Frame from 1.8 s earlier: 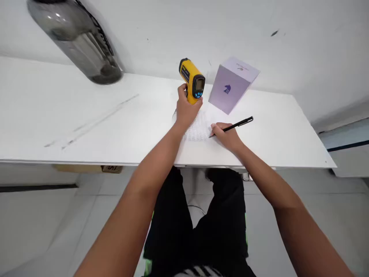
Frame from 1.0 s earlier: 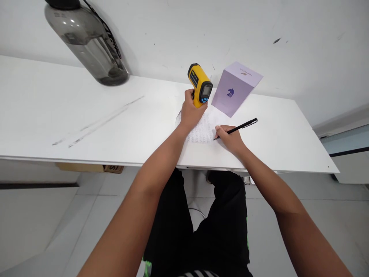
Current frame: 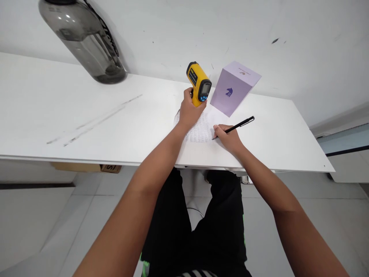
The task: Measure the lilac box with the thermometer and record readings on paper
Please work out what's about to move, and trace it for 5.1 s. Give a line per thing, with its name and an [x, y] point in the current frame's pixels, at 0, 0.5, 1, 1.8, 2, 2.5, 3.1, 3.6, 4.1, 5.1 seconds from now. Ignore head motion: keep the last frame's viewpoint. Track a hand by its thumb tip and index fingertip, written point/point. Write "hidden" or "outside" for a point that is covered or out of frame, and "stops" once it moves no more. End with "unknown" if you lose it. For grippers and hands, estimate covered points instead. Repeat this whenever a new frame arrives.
yellow infrared thermometer: [199, 83] [196, 86] [191, 89] [191, 88] [190, 88] [189, 88] [191, 88] [193, 88] [195, 87] [207, 94]
black pen: [234, 128] [231, 134] [220, 123] [208, 123] [212, 118] [208, 115] [205, 125] [197, 130] [200, 132] [200, 132]
lilac box: [234, 88] [234, 88] [234, 88] [234, 88] [234, 88] [234, 88] [234, 88] [234, 88] [234, 88] [237, 80]
left hand: [204, 102]/[195, 91] [205, 103]/[194, 95] [202, 103]/[191, 98] [201, 102]/[191, 99] [201, 102]/[191, 99] [201, 103]/[190, 98] [201, 103]/[191, 94] [202, 104]/[191, 91] [201, 104]/[194, 94] [207, 110]/[206, 102]
right hand: [213, 126]/[215, 138] [213, 117]/[212, 123] [210, 112]/[207, 107] [215, 113]/[208, 107] [221, 107]/[215, 101] [220, 109]/[214, 104] [212, 116]/[204, 112] [208, 121]/[200, 118] [230, 100]/[258, 82] [214, 102]/[244, 80]

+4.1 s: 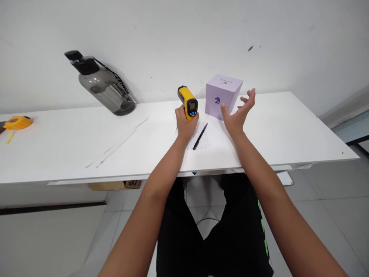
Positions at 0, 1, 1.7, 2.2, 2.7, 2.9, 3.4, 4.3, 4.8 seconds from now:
yellow infrared thermometer: [188, 102] [199, 106] [201, 109] [201, 109] [201, 108] [201, 108] [200, 109] [199, 107] [191, 106]
lilac box: [223, 95] [223, 88] [218, 88] [217, 87] [217, 86] [217, 87] [216, 87] [220, 90] [228, 94]
left hand: [196, 115]/[189, 108] [202, 119]/[200, 112] [207, 122]/[207, 115] [208, 123]/[207, 115] [210, 122]/[207, 115] [210, 122]/[207, 115] [210, 122]/[207, 116] [209, 119]/[206, 113] [204, 115]/[195, 117]
right hand: [220, 107]/[242, 86] [208, 111]/[230, 87] [210, 108]/[236, 85] [212, 109]/[234, 92] [211, 108]/[231, 98] [211, 108]/[230, 99] [212, 110]/[231, 100] [213, 109]/[230, 99] [219, 108]/[241, 96]

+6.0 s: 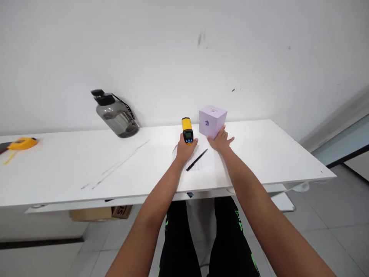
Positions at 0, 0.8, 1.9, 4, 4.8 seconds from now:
black pen: [197, 160] [197, 160] [197, 160] hidden [215, 155]
lilac box: [212, 121] [202, 118] stops
left hand: [197, 139]/[190, 137] [194, 138]/[190, 136] [194, 139]/[191, 136] [195, 134]/[188, 129] [196, 135]/[192, 127]
right hand: [208, 137]/[224, 126] [209, 135]/[213, 131] [207, 131]/[221, 129] unknown

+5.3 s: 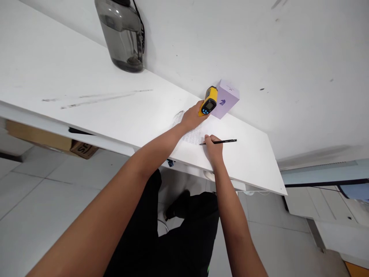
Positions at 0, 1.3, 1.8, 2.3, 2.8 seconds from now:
right hand: [206, 136]/[207, 145] [207, 136]/[209, 145] [208, 136]/[210, 145] [207, 136]/[208, 146] [220, 129]/[207, 134]

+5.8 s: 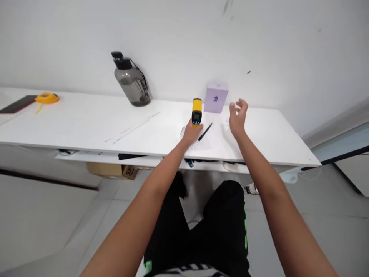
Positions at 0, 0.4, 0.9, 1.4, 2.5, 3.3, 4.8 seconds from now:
yellow infrared thermometer: [197, 112] [199, 101] [204, 106] [205, 107] [206, 106] [206, 103] [208, 99]
left hand: [203, 125]/[200, 123] [208, 113]/[205, 111] [209, 117]/[207, 115] [209, 118]/[206, 115] [209, 114]/[207, 113] [210, 113]/[209, 111] [213, 108]/[211, 106]
right hand: [231, 103]/[239, 96] [216, 109]/[234, 101] [211, 106]/[226, 97] [212, 105]/[226, 97] [213, 107]/[220, 104] [213, 107]/[220, 104] [216, 105]/[218, 107]

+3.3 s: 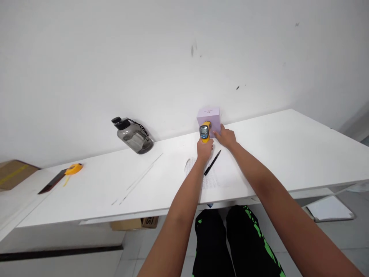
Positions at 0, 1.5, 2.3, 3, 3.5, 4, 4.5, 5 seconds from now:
yellow infrared thermometer: [205, 132] [207, 127] [207, 125] [206, 124] [208, 125] [210, 126] stops
left hand: [213, 140]/[211, 139] [215, 134]/[212, 132] [216, 130]/[212, 128] [217, 129]/[212, 127] unknown
right hand: [214, 131]/[222, 125] [217, 128]/[221, 128] [217, 128]/[221, 127] [216, 127]/[216, 116] stops

